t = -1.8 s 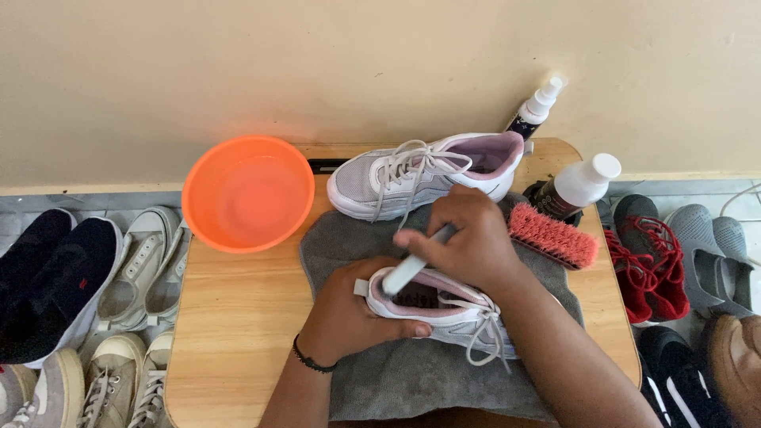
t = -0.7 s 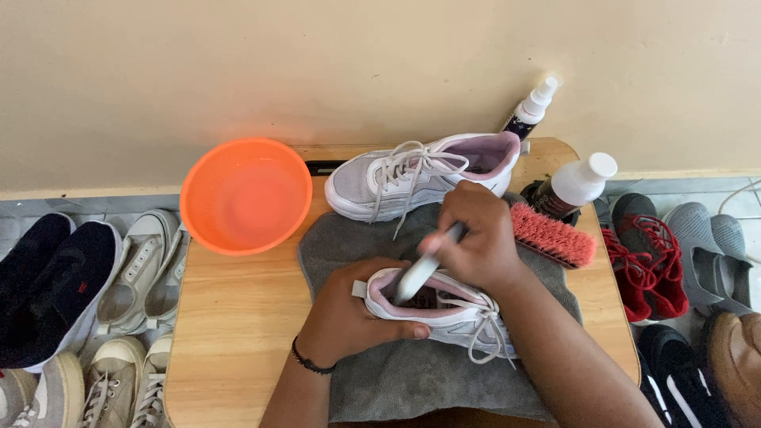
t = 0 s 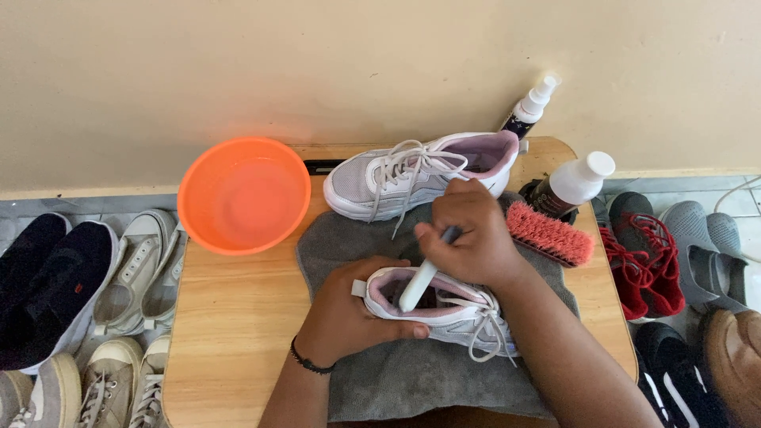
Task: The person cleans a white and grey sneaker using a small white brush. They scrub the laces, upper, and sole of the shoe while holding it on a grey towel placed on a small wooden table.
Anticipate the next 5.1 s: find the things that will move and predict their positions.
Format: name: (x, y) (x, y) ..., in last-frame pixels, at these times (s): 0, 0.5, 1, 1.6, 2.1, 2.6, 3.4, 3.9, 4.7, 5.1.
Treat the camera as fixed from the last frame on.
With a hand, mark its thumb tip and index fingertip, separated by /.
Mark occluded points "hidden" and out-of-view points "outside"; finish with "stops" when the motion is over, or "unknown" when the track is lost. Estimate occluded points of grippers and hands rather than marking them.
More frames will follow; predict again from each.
small white brush: (426, 273) (421, 261) (428, 233) (430, 247) (441, 242) (435, 238) (433, 244) (435, 268) (441, 277) (434, 272)
right hand: (423, 231)/(449, 247) (428, 223)/(439, 239) (448, 200)/(461, 215) (439, 212)/(453, 222) (449, 204)/(470, 219) (447, 204)/(465, 216) (446, 205)/(464, 219) (424, 225)/(458, 238) (430, 227)/(463, 246) (425, 223)/(460, 241)

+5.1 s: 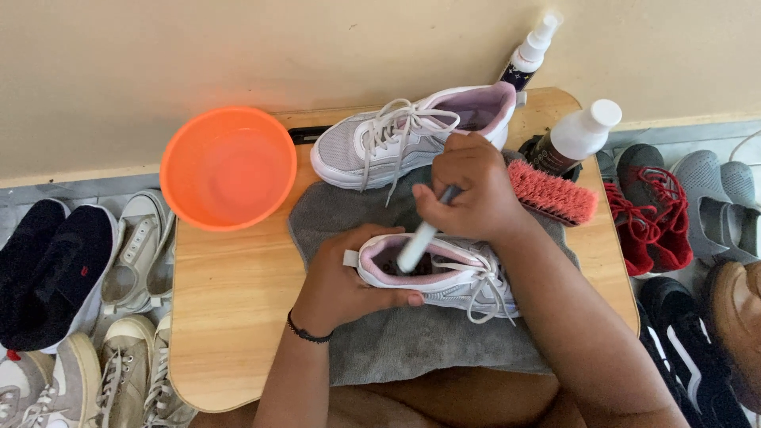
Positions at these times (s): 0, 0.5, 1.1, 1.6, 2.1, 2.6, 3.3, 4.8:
white and grey sneaker: (439, 275) (439, 273) (437, 272) (437, 274) (438, 275) (437, 273) (441, 279) (431, 223)
small white brush: (424, 234) (428, 201) (420, 201) (431, 216) (426, 228) (418, 222) (443, 176) (449, 295)
left hand: (419, 301)/(402, 238) (418, 303)/(403, 239) (417, 304)/(399, 240) (417, 305)/(399, 237) (418, 305)/(399, 235) (418, 307)/(397, 230) (414, 326)/(399, 237) (404, 277)/(373, 241)
right hand: (413, 184)/(450, 201) (439, 146)/(470, 177) (431, 149)/(461, 180) (428, 161)/(463, 185) (418, 179)/(449, 201) (415, 177)/(447, 194) (459, 124)/(481, 168) (448, 322)/(458, 290)

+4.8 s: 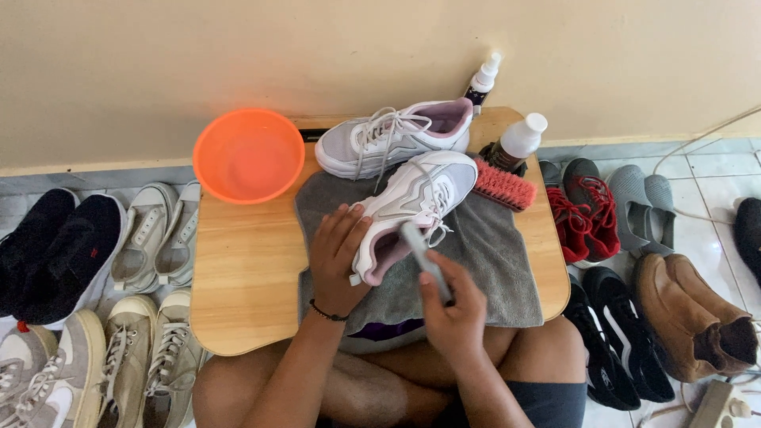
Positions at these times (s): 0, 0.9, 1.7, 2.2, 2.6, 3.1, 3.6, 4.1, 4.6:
small white brush: (426, 259) (408, 291) (428, 243) (381, 250) (406, 296) (455, 264) (411, 283) (421, 279) (424, 273)
right hand: (425, 280)/(432, 255) (418, 309)/(411, 289) (427, 257)/(432, 242) (387, 275)/(386, 253) (414, 314)/(408, 292) (462, 286)/(461, 263) (415, 305)/(413, 281) (422, 298)/(427, 277) (428, 296)/(431, 273)

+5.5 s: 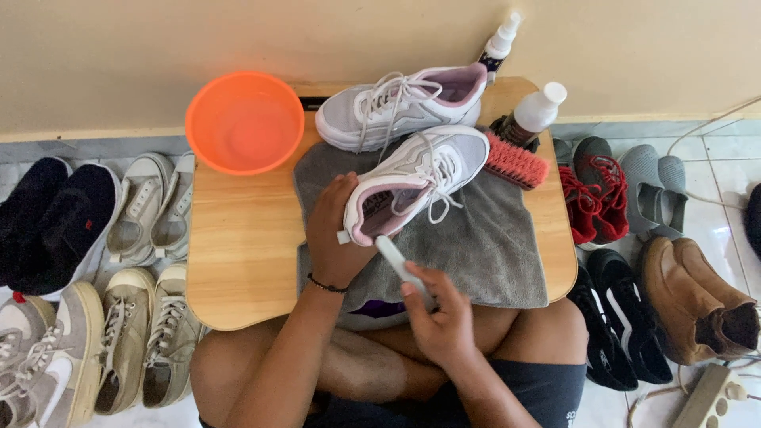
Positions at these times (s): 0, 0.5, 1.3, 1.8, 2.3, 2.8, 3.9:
white and grey sneaker: (416, 178) (418, 177) (414, 176) (416, 179) (414, 177) (415, 181) (426, 191)
small white brush: (403, 269) (405, 262) (403, 265) (423, 248) (427, 244) (409, 261) (402, 265)
left hand: (395, 225)/(357, 180) (399, 231)/(359, 178) (391, 224)/(358, 176) (397, 227)/(357, 179) (371, 211)/(361, 175) (390, 226)/(357, 181) (402, 242)/(372, 193)
right hand: (407, 289)/(408, 269) (407, 280)/(406, 263) (408, 285)/(403, 266) (427, 265)/(426, 252) (434, 262)/(429, 244) (422, 281)/(410, 261) (417, 284)/(405, 265)

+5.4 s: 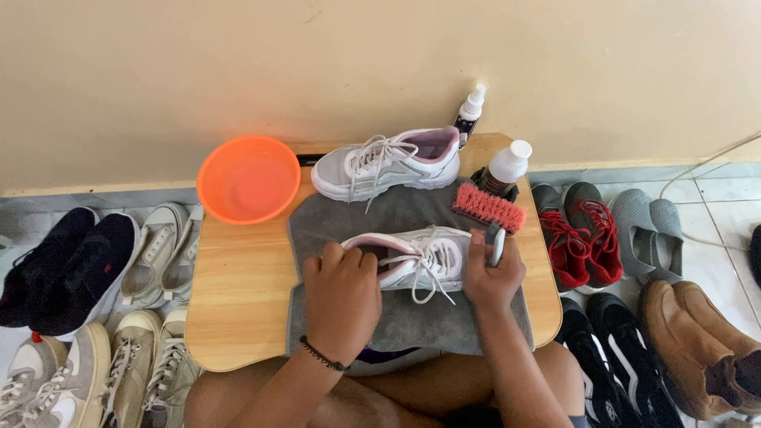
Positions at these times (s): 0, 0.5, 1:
small white brush: (496, 246) (496, 275) (493, 278)
left hand: (376, 274)/(372, 270) (369, 271)/(369, 268) (390, 284)/(367, 266)
right hand: (480, 234)/(480, 245) (481, 248)/(481, 261) (479, 256)/(481, 266)

